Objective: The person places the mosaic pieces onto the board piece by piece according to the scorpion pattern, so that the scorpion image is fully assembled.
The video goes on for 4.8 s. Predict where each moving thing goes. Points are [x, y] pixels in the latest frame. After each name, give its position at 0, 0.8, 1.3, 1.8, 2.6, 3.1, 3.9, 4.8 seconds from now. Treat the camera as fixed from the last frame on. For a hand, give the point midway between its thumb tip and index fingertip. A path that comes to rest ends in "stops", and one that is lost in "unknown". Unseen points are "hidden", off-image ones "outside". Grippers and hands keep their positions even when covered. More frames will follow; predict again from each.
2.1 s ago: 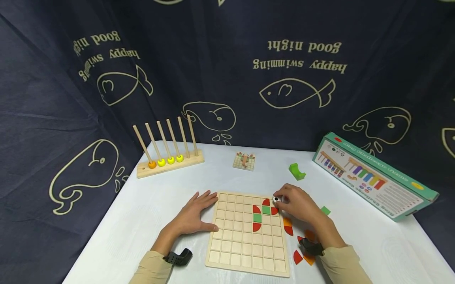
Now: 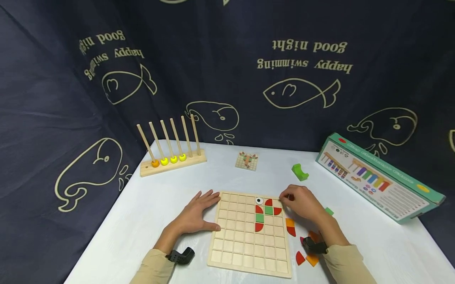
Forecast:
green square tile: [322, 215] [322, 215] [322, 215] [318, 214] [312, 215] [309, 216] hidden [308, 214]
red quarter-circle tile: [318, 219] [318, 219] [318, 219] [313, 220] [309, 223] [306, 223] stops
right hand: [281, 200] [316, 208] [324, 216] [319, 217] [310, 219] [303, 219] [302, 224] [309, 215]

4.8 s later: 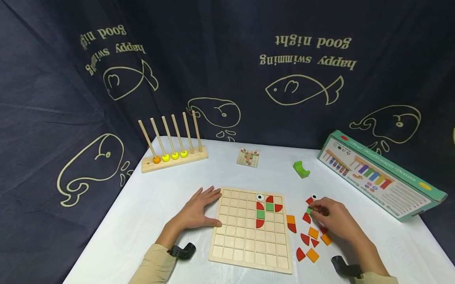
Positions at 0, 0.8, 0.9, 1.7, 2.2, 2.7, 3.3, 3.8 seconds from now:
orange square tile: [291, 219] [291, 219] [291, 219] [288, 214] [270, 208] [257, 204] [252, 205] [252, 205]
right hand: [310, 212] [294, 221] [294, 220] [288, 217] [270, 209] [258, 206] [250, 207] [252, 206]

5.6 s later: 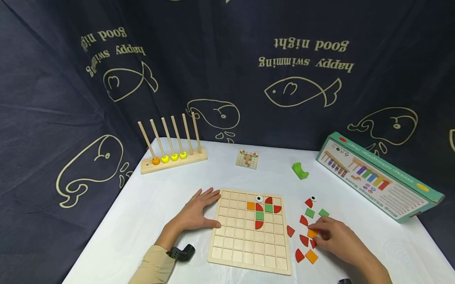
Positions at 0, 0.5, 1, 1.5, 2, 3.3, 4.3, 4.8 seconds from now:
orange square tile: [312, 234] [298, 224] [276, 218] [264, 216] [256, 212] [250, 215] stops
right hand: [311, 237] [296, 227] [276, 220] [264, 217] [256, 214] [270, 215] [316, 238] [328, 246]

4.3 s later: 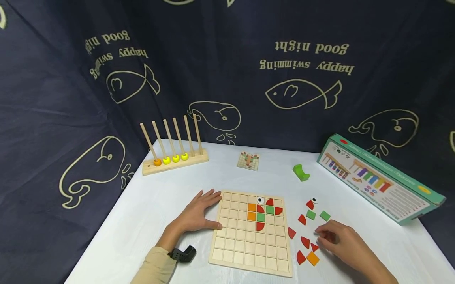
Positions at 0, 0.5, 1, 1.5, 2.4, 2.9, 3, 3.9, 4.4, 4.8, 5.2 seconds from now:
orange square tile: hidden [327, 242] [313, 236] [285, 230] [258, 224] [252, 226] stops
right hand: [317, 240] [329, 248] [314, 240] [286, 233] [260, 226] [253, 229] [252, 230] [261, 230] [290, 238] [307, 256] [311, 256]

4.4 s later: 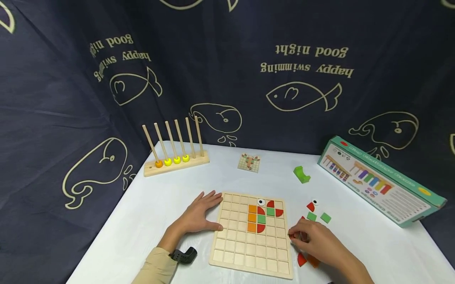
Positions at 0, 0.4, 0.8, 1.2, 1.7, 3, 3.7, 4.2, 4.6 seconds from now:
orange square tile: [314, 262] [313, 258] [313, 254] [309, 243] [291, 237] [254, 237] stops
right hand: [290, 240] [308, 258] [311, 258] [307, 247] [289, 241] [254, 239] [255, 238] [282, 224] [302, 215]

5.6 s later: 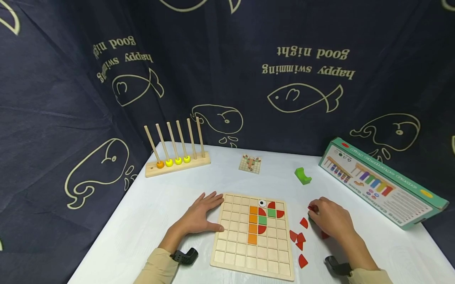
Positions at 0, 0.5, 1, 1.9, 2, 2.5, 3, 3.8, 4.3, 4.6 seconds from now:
red quarter-circle tile: [311, 207] [309, 208] [302, 211] [298, 212] [297, 213] [294, 210] [274, 206] [253, 206] [245, 208] [245, 209]
right hand: [311, 214] [309, 213] [303, 212] [297, 215] [296, 215] [293, 213] [275, 210] [251, 208] [244, 210] [243, 212]

